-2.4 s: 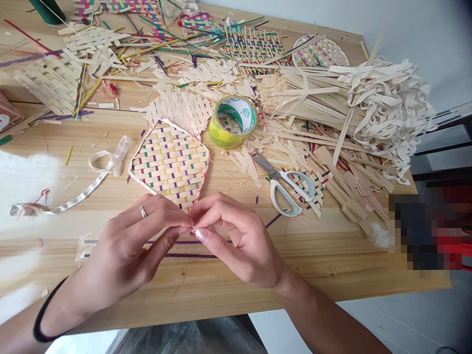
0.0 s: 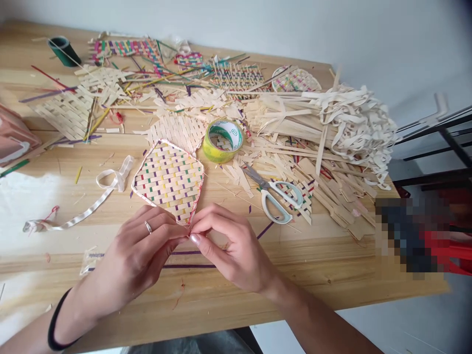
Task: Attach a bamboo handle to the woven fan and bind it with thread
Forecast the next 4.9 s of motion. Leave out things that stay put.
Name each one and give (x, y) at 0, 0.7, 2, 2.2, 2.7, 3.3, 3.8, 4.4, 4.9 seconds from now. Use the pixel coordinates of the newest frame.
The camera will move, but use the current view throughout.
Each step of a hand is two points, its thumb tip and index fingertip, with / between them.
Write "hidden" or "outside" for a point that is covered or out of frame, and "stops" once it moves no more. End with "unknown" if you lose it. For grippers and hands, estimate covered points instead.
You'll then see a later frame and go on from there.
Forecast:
thin red thread with needle: (187, 236) (182, 229) (181, 237) (176, 246) (193, 263) (200, 237) (204, 240) (218, 235) (224, 228)
left hand: (177, 233)/(190, 239) (181, 233)/(184, 235) (179, 238)/(179, 237) (172, 249)/(175, 239) (179, 265)/(185, 263) (179, 239)/(176, 244) (172, 227)/(171, 235) (161, 216)/(162, 221) (165, 219)/(165, 223)
right hand: (192, 235)/(193, 246) (184, 231)/(190, 240) (178, 239)/(181, 236) (171, 254)/(178, 244) (185, 273)/(193, 254) (207, 248)/(211, 245) (218, 247)/(213, 235) (231, 234)/(225, 231) (238, 220)/(236, 215)

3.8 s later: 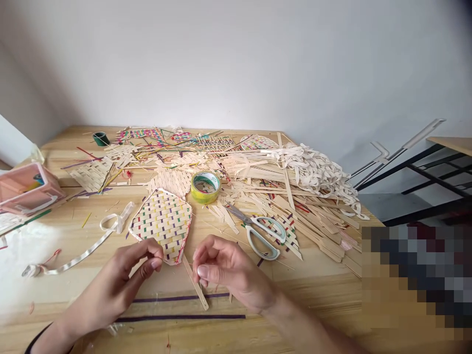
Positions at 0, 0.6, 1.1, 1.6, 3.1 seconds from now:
thin red thread with needle: (188, 271) (198, 263) (203, 256) (220, 234) (267, 208)
left hand: (160, 259)/(159, 270) (151, 246)/(153, 255) (154, 246)/(155, 256) (148, 239)/(146, 251) (141, 226)/(135, 239)
right hand: (195, 271)/(196, 266) (204, 256)/(206, 261) (211, 244)/(215, 245) (231, 214)/(230, 220) (288, 180)/(289, 189)

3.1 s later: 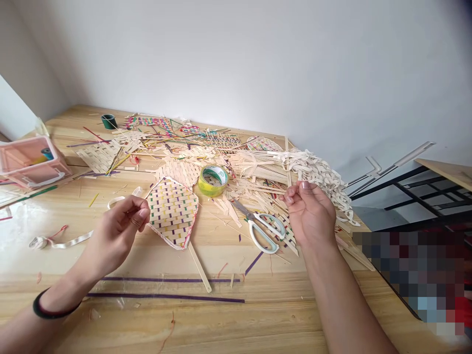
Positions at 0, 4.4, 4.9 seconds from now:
thin red thread with needle: (280, 200) (304, 193) outside
right hand: (300, 177)/(297, 186) (310, 175)/(318, 190) outside

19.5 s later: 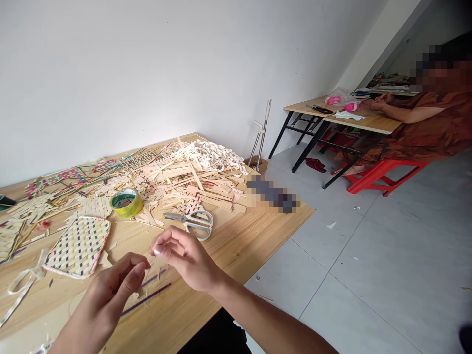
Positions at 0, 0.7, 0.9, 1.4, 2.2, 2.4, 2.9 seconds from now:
thin red thread with needle: (153, 258) (211, 237) (228, 224) (241, 205) (253, 197) (252, 199) (244, 201)
right hand: (147, 251)/(157, 251) (215, 218)/(221, 225) (228, 206)/(236, 211) (249, 179)/(259, 183) (243, 180)/(251, 186) (244, 183)/(249, 188) (234, 186)/(241, 191)

